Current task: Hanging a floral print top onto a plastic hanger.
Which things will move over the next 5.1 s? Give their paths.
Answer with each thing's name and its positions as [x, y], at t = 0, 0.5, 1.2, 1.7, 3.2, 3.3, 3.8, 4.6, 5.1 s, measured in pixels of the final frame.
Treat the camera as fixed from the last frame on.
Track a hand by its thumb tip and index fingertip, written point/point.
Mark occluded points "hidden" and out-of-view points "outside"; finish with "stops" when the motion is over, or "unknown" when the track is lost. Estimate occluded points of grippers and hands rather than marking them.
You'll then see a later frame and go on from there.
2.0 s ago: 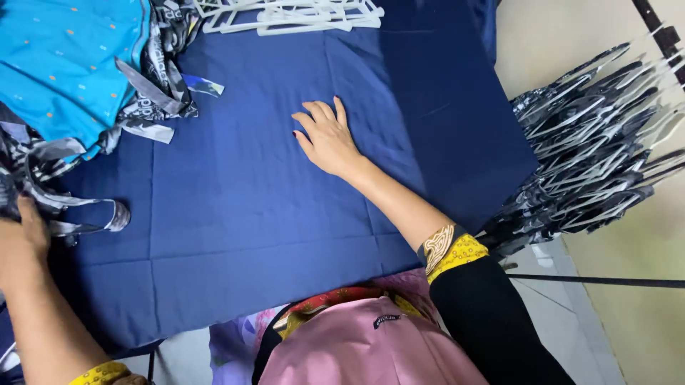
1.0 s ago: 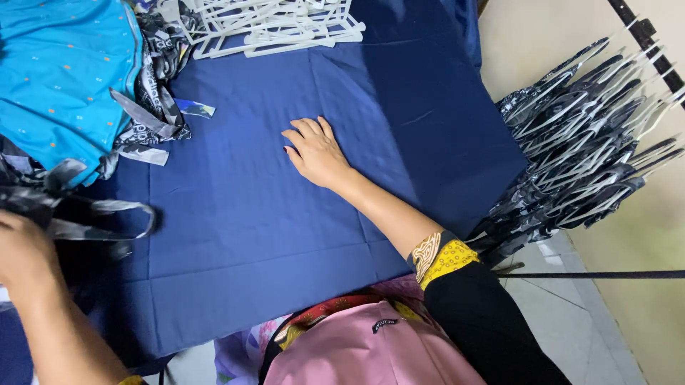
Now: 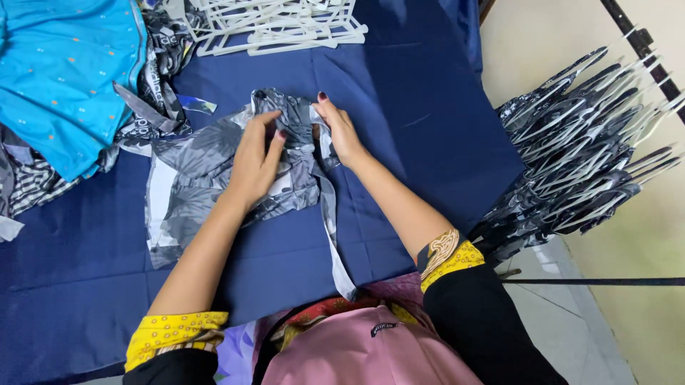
grey floral print top: [227, 176] [236, 172] [232, 169] [229, 170] [303, 177] [307, 181] [310, 184] stops
left hand: [282, 133]/[279, 113] [295, 165]/[283, 128] [262, 146]/[260, 122] [281, 153]/[271, 122] [249, 122]/[230, 90] [272, 123]/[265, 92] [298, 132]/[296, 140] [308, 132]/[306, 112] [309, 132]/[302, 124]
right hand: [318, 101]/[306, 121] [322, 109]/[317, 94] [335, 113]/[329, 95] [344, 98]/[342, 89] [334, 117]/[336, 110] [338, 114]/[339, 105] [373, 90]/[360, 75] [315, 126]/[301, 112] [309, 127]/[294, 116]

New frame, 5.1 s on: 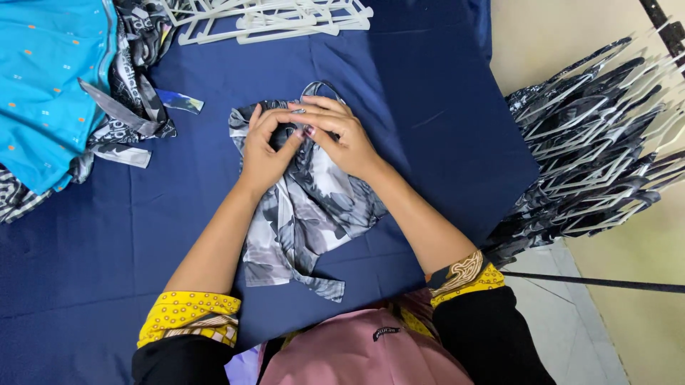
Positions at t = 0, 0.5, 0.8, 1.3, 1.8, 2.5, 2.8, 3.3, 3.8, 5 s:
left hand: [305, 132]/[296, 123] [294, 150]/[299, 142] [317, 158]/[320, 150] [292, 125]/[301, 127] [261, 110]/[270, 103] [250, 111]/[257, 110] [297, 130]/[300, 133] [314, 136]/[318, 135] [317, 139]/[320, 141] [316, 138]/[315, 141]
right hand: [306, 128]/[289, 117] [350, 129]/[357, 110] [356, 101]/[363, 93] [321, 133]/[310, 111] [340, 138]/[339, 140] [368, 148]/[357, 152] [348, 92]/[343, 74] [331, 108]/[328, 99] [328, 115]/[327, 105] [324, 125]/[320, 112]

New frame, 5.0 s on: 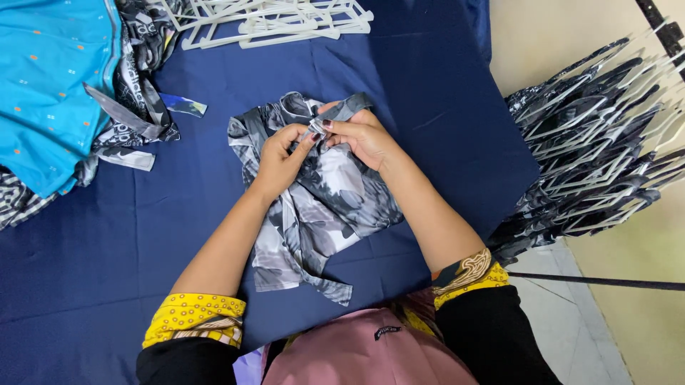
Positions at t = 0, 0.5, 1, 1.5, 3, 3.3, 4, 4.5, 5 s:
left hand: [316, 138]/[315, 140] [317, 137]/[318, 121] [300, 126]/[297, 118] [305, 129]/[302, 123] [305, 131]/[305, 124] [303, 128]/[304, 120] [305, 128]/[306, 131] stops
right hand: [324, 125]/[319, 111] [324, 127]/[320, 110] [333, 110]/[341, 103] [315, 128]/[311, 113] [319, 123]/[313, 117] [319, 124]/[315, 119] [321, 125]/[318, 124] [321, 128]/[318, 125] [325, 124]/[322, 120]

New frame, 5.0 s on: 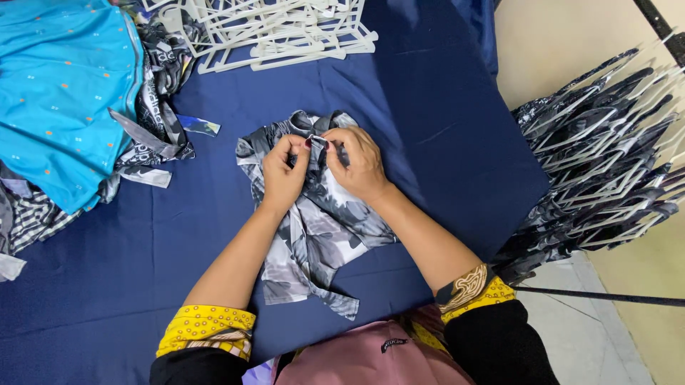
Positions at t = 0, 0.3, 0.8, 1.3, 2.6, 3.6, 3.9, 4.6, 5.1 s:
left hand: [307, 145]/[308, 149] [307, 144]/[308, 148] [306, 144]/[307, 149] [307, 144]/[307, 149] [305, 147]/[305, 145] [308, 143]/[308, 136] [311, 144]/[308, 140] [320, 151]/[320, 144] [314, 146]/[317, 142]
right hand: [328, 142]/[324, 138] [332, 140]/[329, 134] [338, 137]/[335, 132] [340, 137]/[338, 130] [314, 151]/[305, 128] [322, 141]/[327, 135] [320, 142]/[325, 139] [324, 139]/[325, 132] [352, 118]/[342, 98]

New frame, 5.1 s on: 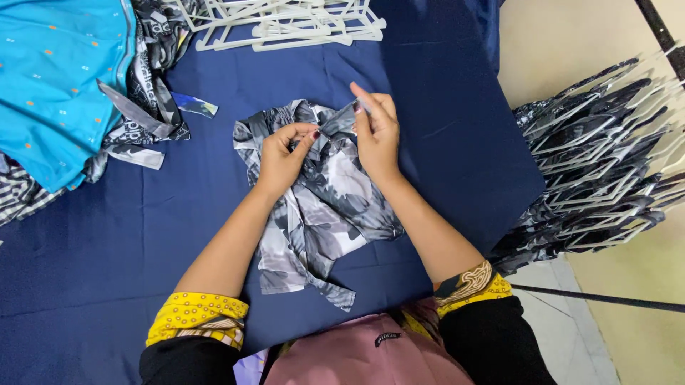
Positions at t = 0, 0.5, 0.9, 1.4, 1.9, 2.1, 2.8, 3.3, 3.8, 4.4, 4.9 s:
right hand: [358, 108]/[350, 86] [334, 126]/[323, 117] [348, 116]/[335, 100] [334, 130]/[316, 128] [332, 133]/[316, 125] [337, 127]/[330, 122] [335, 127]/[324, 127] [333, 131]/[324, 128] [330, 132]/[322, 128] [331, 132]/[319, 128] [323, 138]/[322, 126]

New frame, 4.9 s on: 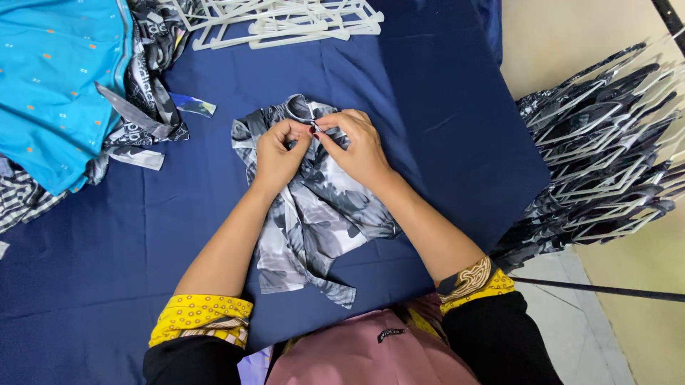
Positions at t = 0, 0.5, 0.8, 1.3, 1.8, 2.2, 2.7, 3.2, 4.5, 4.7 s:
left hand: [311, 135]/[311, 135] [312, 135]/[311, 137] [313, 135]/[311, 136] [307, 129]/[309, 130] [312, 132]/[312, 124] [312, 134]/[312, 127] [309, 132]/[311, 125] [318, 137]/[314, 121] [311, 133]/[310, 122] [308, 130]/[308, 123]
right hand: [320, 135]/[318, 123] [322, 131]/[323, 127] [322, 130]/[325, 131] [316, 139]/[318, 137] [319, 132]/[318, 128] [311, 144]/[307, 143] [331, 121]/[336, 121] [326, 124]/[329, 120] [327, 129]/[326, 121] [325, 129]/[321, 122]

